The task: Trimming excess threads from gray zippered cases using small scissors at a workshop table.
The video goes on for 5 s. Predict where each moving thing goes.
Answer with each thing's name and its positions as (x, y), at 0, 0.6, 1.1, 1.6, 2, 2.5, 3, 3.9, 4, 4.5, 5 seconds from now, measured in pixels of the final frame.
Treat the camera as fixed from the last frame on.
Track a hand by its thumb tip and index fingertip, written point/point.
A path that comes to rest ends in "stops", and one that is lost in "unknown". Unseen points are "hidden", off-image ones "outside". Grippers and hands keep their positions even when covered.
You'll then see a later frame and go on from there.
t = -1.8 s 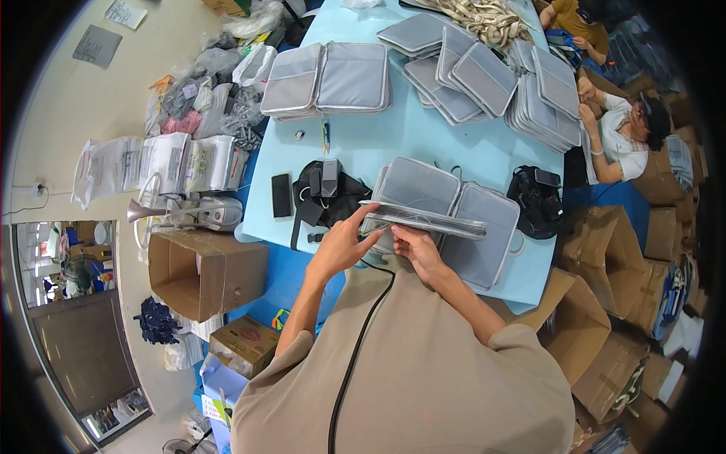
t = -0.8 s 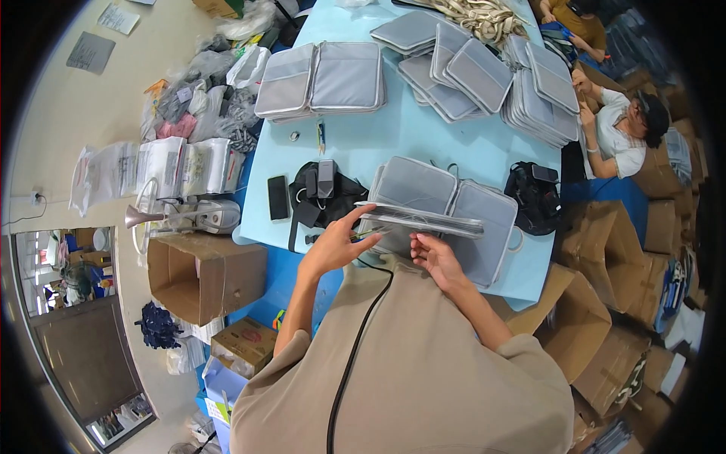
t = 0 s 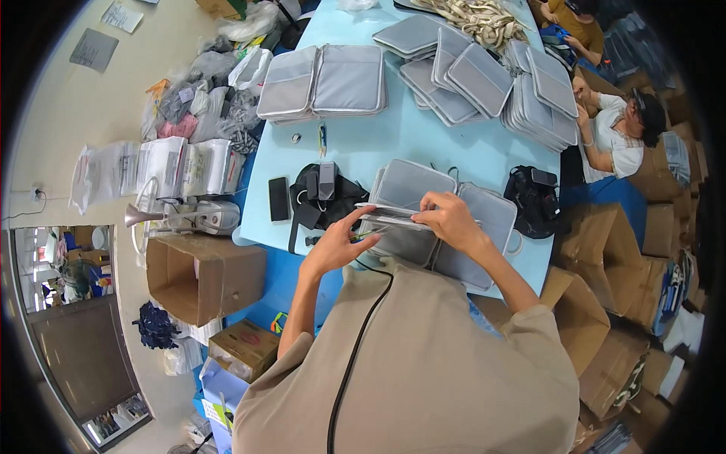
gray zippered case: (411, 224) (415, 221) (422, 221) (430, 207) (450, 208) stops
small blue and yellow scissors: (363, 234) (363, 230) (366, 225) (362, 208) (388, 246) (377, 242) (382, 238) (397, 228) stops
left hand: (380, 239)/(374, 208) (382, 232)/(376, 203) (383, 231)/(375, 202) (371, 213)/(368, 212) (398, 249)/(395, 253) (387, 243)/(382, 246) (395, 237)/(388, 240) (405, 231)/(395, 225) (407, 232)/(397, 225) stops
right hand: (425, 220)/(417, 220) (445, 221)/(443, 222) (485, 266)/(497, 244) (476, 174)/(478, 171) (427, 169)/(425, 153) (418, 218)/(415, 207) (425, 207)/(427, 198) (429, 215)/(429, 211) stops

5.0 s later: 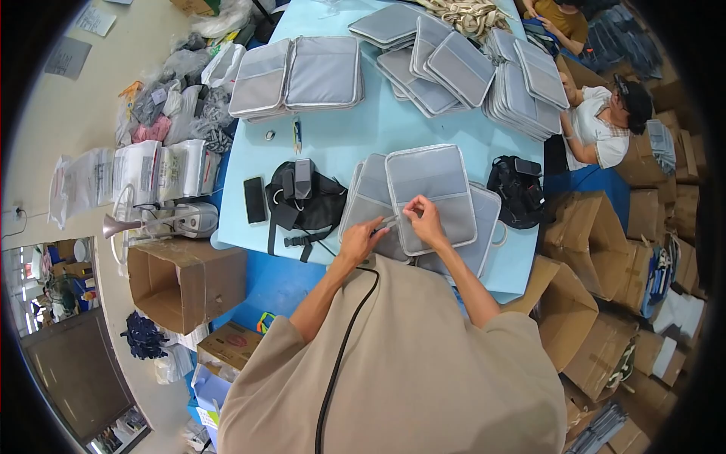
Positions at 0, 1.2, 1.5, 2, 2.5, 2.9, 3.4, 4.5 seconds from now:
gray zippered case: (431, 197) (431, 196) (432, 198) (424, 202) (429, 211) (431, 212) (414, 202) (425, 215)
small blue and yellow scissors: (382, 225) (377, 215) (361, 182) (361, 169) (353, 224) (356, 226) (343, 228) (349, 234)
left hand: (387, 231)/(382, 219) (380, 218)/(377, 214) (366, 178)/(373, 189) (375, 171)/(372, 178) (374, 224)/(374, 229) (376, 226)/(377, 230) (368, 226)/(370, 227) (351, 238)/(346, 230)
right hand: (406, 211)/(410, 209) (414, 210)/(419, 209) (476, 224)/(485, 221) (465, 225)/(471, 218) (391, 222)/(392, 209) (388, 225)/(386, 218) (390, 219)/(395, 224) (375, 219)/(375, 219)

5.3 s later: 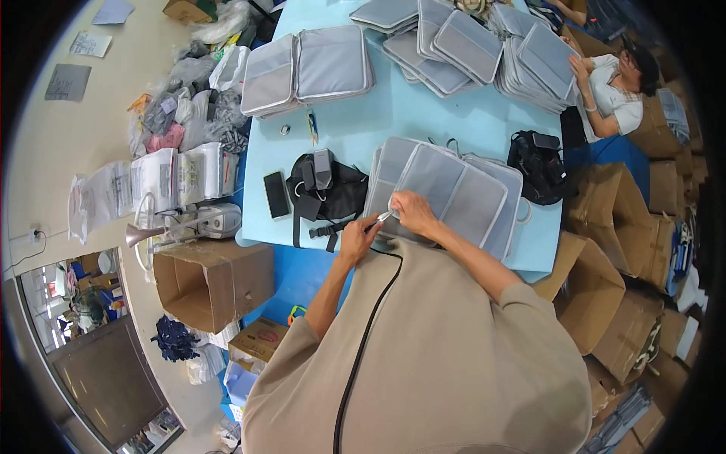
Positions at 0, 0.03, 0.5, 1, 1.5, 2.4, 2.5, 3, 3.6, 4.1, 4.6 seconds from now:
gray zippered case: (449, 195) (449, 195) (448, 197) (448, 197) (448, 197) (445, 176) (437, 171) (428, 162) (431, 161) (438, 177) (450, 197)
small blue and yellow scissors: (378, 220) (378, 220) (351, 215) (359, 202) (377, 202) (396, 187) (387, 185) (389, 195) (390, 199) (393, 204) (371, 212)
left hand: (382, 224)/(376, 215) (382, 224)/(376, 215) (351, 217)/(358, 219) (355, 204)/(368, 209) (387, 203)/(384, 209) (410, 198)/(409, 207) (411, 196)/(412, 202) (412, 196)/(414, 201) (414, 200)/(416, 205) (409, 208)/(399, 224) (368, 207)/(385, 219)
right hand: (400, 206)/(399, 206) (399, 206)/(399, 206) (564, 154)/(568, 143) (644, 242)/(646, 217) (669, 313)/(677, 276) (629, 353)/(648, 304) (504, 213)/(518, 187) (426, 209)/(439, 189) (437, 200)/(443, 194) (426, 198)/(425, 194) (403, 201)/(400, 199)

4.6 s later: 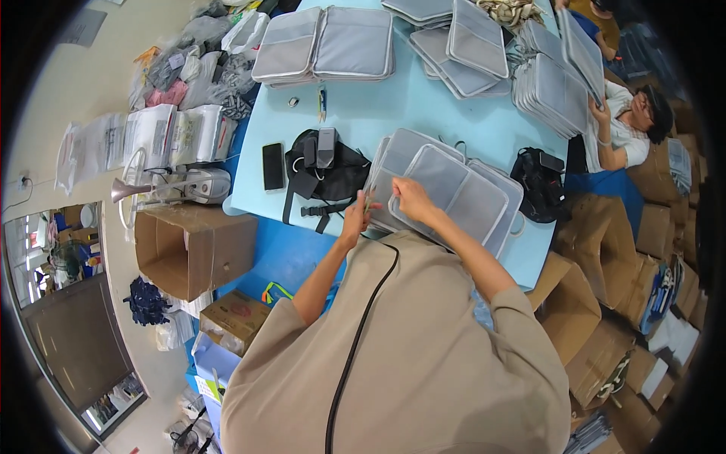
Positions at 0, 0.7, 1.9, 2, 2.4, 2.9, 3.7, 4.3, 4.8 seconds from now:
gray zippered case: (449, 197) (450, 198) (446, 201) (446, 201) (447, 199) (469, 163) (436, 230) (433, 239) (432, 234)
small blue and yellow scissors: (368, 200) (381, 210) (371, 196) (373, 197) (382, 188) (366, 145) (361, 199) stops
left hand: (366, 194)/(381, 209) (381, 216)/(375, 206) (372, 196)/(378, 205) (384, 197)/(382, 206) (394, 188)/(389, 200) (382, 148)/(382, 158) (377, 207)/(368, 221) stops
right hand: (402, 194)/(399, 191) (403, 192)/(404, 192) (465, 191)/(470, 188) (483, 198)/(490, 194) (489, 214)/(504, 210) (524, 194)/(531, 179) (482, 225)/(492, 221) (418, 239)/(413, 225) (417, 242)/(411, 230)

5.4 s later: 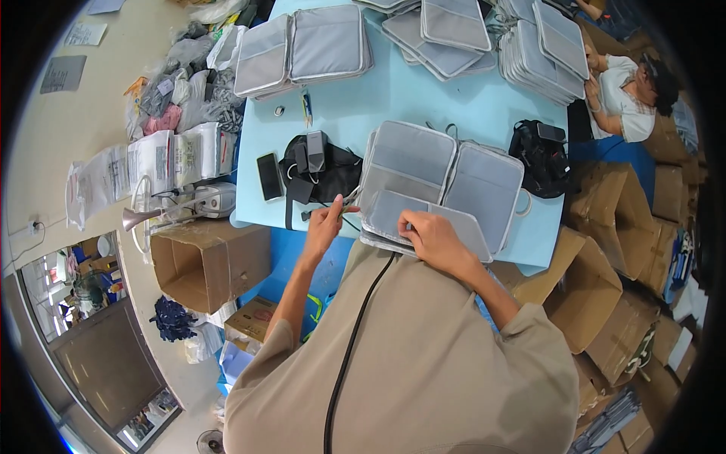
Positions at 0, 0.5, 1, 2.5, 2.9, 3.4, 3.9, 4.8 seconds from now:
gray zippered case: (424, 228) (428, 228) (429, 230) (426, 179) (452, 154) (441, 147) (426, 156) (426, 150)
small blue and yellow scissors: (346, 201) (353, 229) (357, 229) (334, 161) (336, 163) (333, 150) (331, 133) hidden
left hand: (340, 196)/(354, 215) (371, 231)/(364, 225) (380, 234)/(367, 228) (347, 154)/(352, 167) (351, 158)/(347, 174) (353, 156)/(357, 164) (344, 158)/(346, 168) (333, 155)/(342, 158)
right hand: (411, 232)/(407, 228) (412, 225)/(409, 224) (422, 209)/(426, 209) (476, 198)/(494, 178) (489, 155)/(500, 160) (525, 156)/(521, 151) (508, 162)/(500, 155) (517, 168)/(513, 155)

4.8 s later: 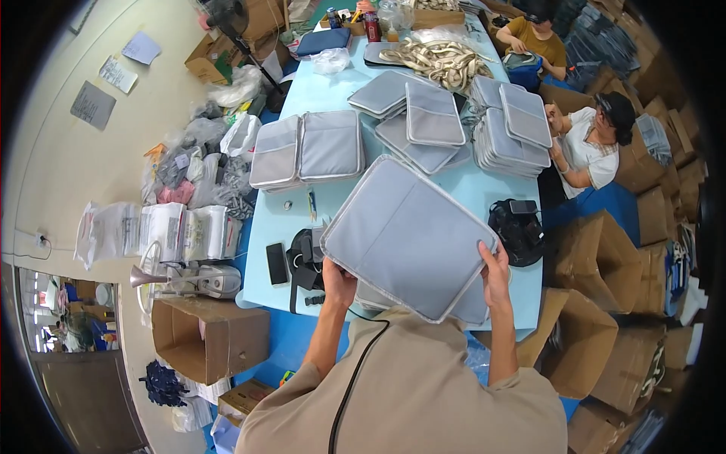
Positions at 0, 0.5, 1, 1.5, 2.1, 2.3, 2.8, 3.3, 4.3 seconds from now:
gray zippered case: (408, 238) (407, 242) (432, 252) (454, 244) (424, 244) (415, 253) (402, 251) (407, 247) (388, 257)
small blue and yellow scissors: hidden hidden (348, 257) (353, 248) (364, 246) (363, 251) (379, 251) (394, 250) (369, 259)
left hand: (336, 246)/(343, 248) (333, 246)/(347, 235) (349, 256)/(350, 259) (358, 254)/(364, 257) (371, 246)/(371, 260) (376, 248)/(369, 262) (396, 248)/(392, 259) (412, 251)/(405, 258) (388, 260)/(381, 264)
right hand: (484, 243)/(481, 233) (490, 245)/(481, 233) (495, 254)/(492, 254) (513, 251)/(508, 257) (484, 264)/(483, 260) (463, 280)/(463, 274) (448, 297)/(446, 297) (419, 281)/(416, 268) (415, 266)/(414, 254)

